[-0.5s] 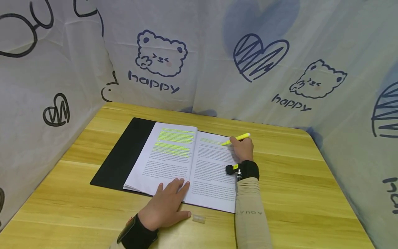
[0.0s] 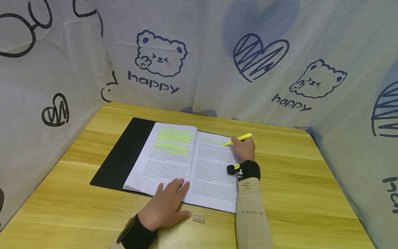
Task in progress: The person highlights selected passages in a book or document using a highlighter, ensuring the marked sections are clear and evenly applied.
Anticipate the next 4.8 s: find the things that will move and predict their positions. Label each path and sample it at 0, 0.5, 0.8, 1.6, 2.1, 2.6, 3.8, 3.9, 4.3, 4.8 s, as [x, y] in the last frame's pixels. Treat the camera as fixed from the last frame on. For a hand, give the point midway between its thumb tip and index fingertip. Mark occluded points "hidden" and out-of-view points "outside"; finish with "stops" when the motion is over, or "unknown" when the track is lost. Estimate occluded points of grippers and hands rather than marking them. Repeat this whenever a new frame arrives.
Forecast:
yellow highlighter: [238, 139] [240, 140] [241, 140] [245, 141] [252, 140] [254, 141] [210, 158] [206, 160] stops
clear highlighter cap: [198, 219] [198, 219] [198, 219] [198, 219] [198, 219] [201, 220] [190, 171] [189, 170] [185, 169] [188, 171]
right hand: [232, 139] [235, 139] [236, 140] [240, 141] [245, 139] [248, 140] [211, 152] [209, 153] [207, 154] [207, 158]

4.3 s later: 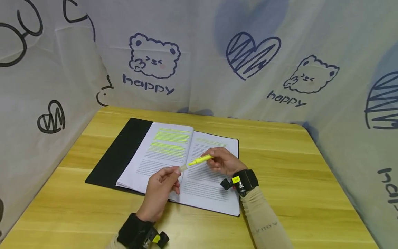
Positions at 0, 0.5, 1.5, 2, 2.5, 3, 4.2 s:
yellow highlighter: [201, 160] [202, 162] [193, 168] [194, 172] [193, 174] [196, 178] [268, 149]
clear highlighter cap: [182, 169] [185, 171] [177, 171] [178, 174] [178, 176] [180, 177] [267, 141]
left hand: [180, 167] [182, 170] [174, 168] [174, 171] [174, 173] [176, 172] [136, 164]
right hand: [204, 154] [203, 157] [200, 161] [207, 166] [204, 169] [197, 177] [261, 150]

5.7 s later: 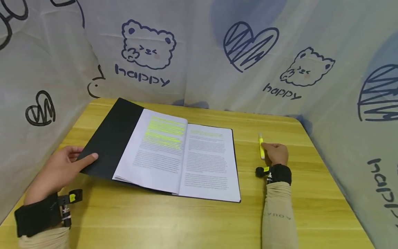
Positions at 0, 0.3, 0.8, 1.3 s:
blue folder with printed pages: [178, 156] [181, 154] [200, 150] [205, 159]
left hand: [98, 153] [133, 140] [189, 167] [197, 184]

